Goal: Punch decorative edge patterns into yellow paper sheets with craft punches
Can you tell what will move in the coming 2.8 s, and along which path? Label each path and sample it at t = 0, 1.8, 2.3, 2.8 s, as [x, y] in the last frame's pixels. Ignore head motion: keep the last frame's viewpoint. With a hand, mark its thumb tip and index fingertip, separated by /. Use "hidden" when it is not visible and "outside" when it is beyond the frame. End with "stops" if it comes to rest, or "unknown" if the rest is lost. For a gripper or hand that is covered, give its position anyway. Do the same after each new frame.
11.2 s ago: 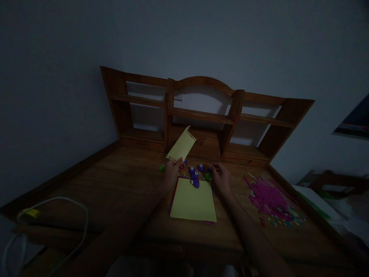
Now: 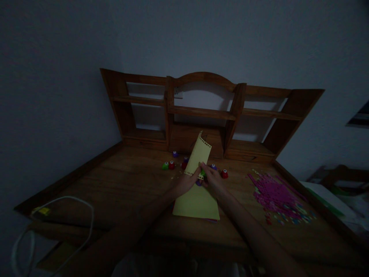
yellow paper sheet with punched edges: [198, 156] [187, 164] [187, 166] hidden
left hand: [200, 167]/[201, 174] [212, 174]/[209, 167] [212, 173]/[210, 167] unknown

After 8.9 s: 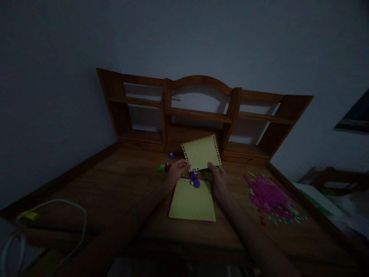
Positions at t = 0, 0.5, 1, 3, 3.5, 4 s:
yellow paper sheet with punched edges: [201, 153] [196, 148] [199, 149] hidden [208, 158] [209, 149]
right hand: [210, 164]/[210, 164] [206, 168]/[209, 163] [203, 166]/[204, 171] unknown

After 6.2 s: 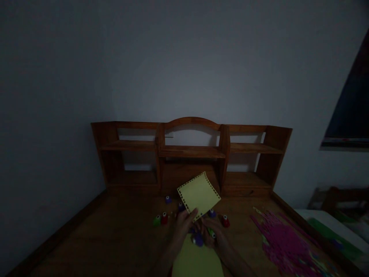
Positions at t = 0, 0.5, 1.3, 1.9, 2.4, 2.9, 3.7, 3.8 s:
yellow paper sheet with punched edges: [198, 195] [198, 195] [196, 195] hidden hidden [191, 190] [187, 191] [187, 192]
green craft punch: [212, 233] [211, 236] [237, 270] outside outside [214, 218] [211, 221] [213, 218]
right hand: [205, 219]/[204, 232] [204, 220]/[204, 233] [213, 261]/[211, 234] unknown

